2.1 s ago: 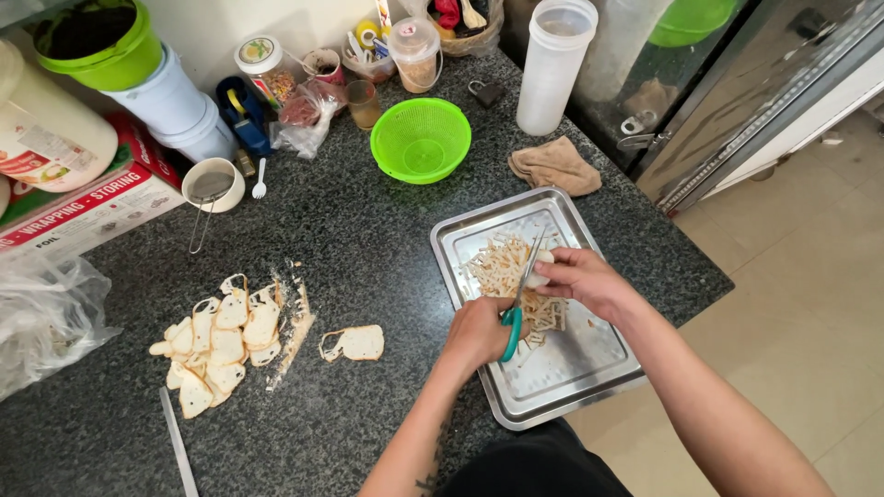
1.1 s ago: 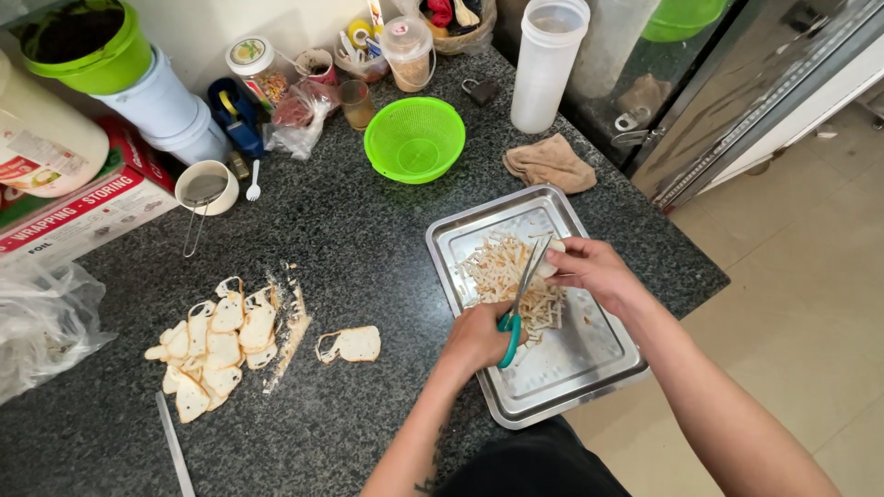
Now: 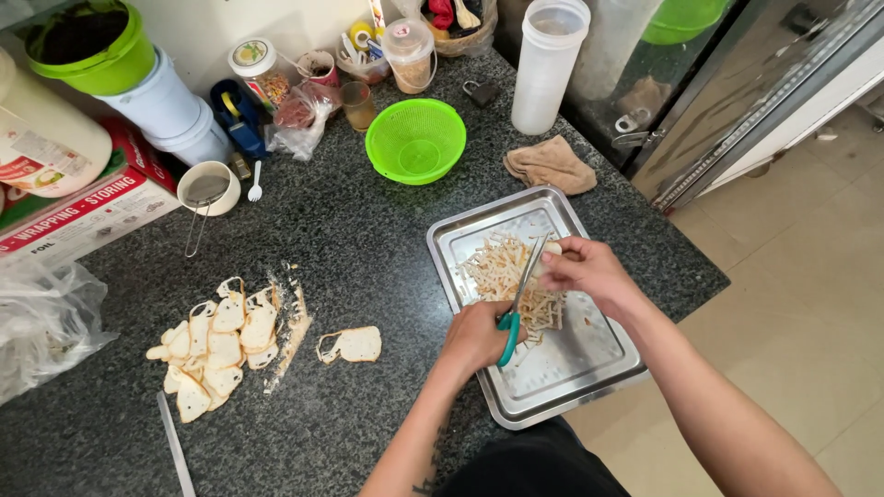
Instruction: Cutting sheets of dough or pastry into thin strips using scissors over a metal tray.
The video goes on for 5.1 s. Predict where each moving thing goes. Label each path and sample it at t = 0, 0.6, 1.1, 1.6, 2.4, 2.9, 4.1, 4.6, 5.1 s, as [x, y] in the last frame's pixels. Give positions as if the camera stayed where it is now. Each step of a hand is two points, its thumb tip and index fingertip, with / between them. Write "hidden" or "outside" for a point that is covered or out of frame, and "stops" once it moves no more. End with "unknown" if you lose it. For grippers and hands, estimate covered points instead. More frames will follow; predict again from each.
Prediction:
right hand: [541, 256]/[546, 253] [544, 249]/[548, 247] [542, 250]/[544, 250] [543, 252]/[545, 252] [534, 267]/[535, 267] [537, 263]/[540, 261] [538, 259]/[541, 262] [531, 270]/[536, 272] [541, 263]/[544, 262]

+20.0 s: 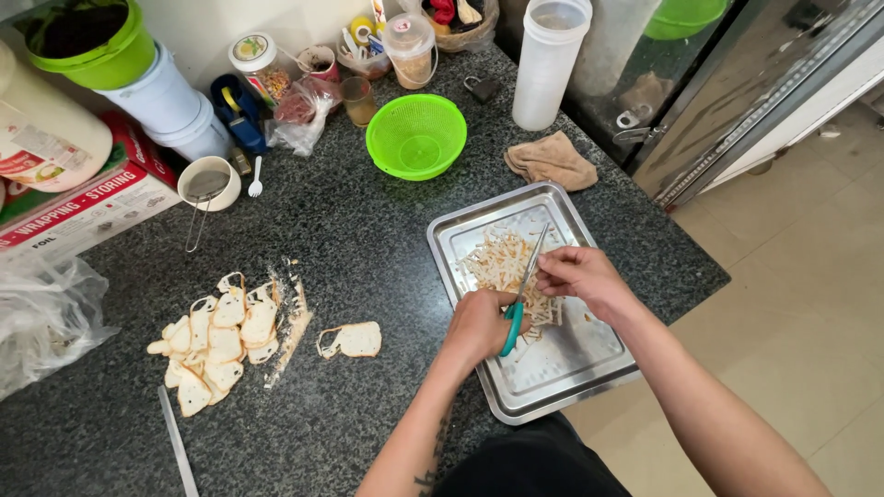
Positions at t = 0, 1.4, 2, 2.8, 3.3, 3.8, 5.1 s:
left hand: [526, 325]/[523, 311] [526, 331]/[523, 322] [524, 327]/[519, 326] [529, 332]/[522, 314] [529, 332]/[525, 325] [532, 332]/[521, 332] [527, 335]/[521, 323]

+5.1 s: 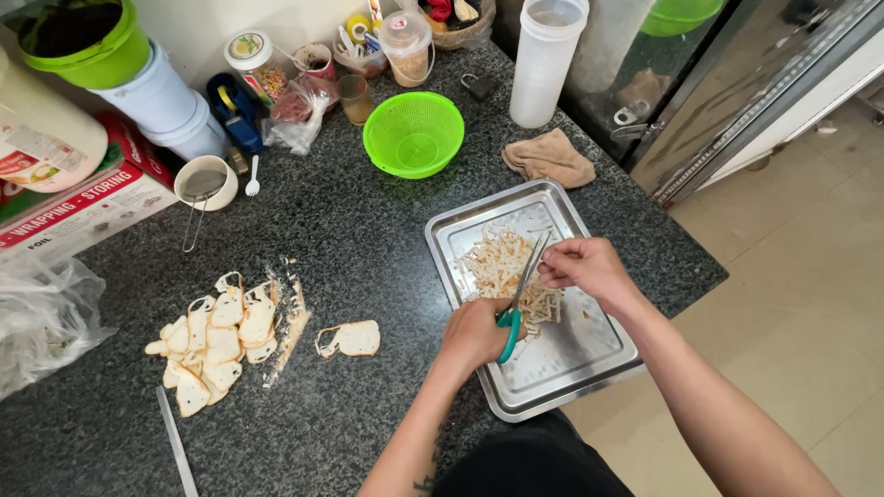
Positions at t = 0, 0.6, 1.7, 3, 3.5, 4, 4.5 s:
teal-handled scissors: [518, 297] [520, 298] [520, 298] [436, 324] [408, 340] [443, 327] [461, 299]
dough slice with looped crust: [354, 338] [354, 338] [354, 338] [354, 338] [470, 276] [513, 262] [576, 216]
left hand: [524, 330]/[519, 319] [528, 331]/[525, 319] [529, 330]/[521, 327] [452, 351]/[434, 330] [425, 364]/[410, 347] [460, 346]/[444, 332] [474, 322]/[462, 306]
right hand: [546, 257]/[544, 257] [547, 254]/[543, 257] [548, 252]/[542, 254] [551, 260]/[551, 234] [487, 278]/[490, 256] [519, 282]/[523, 266] [571, 237]/[563, 219]

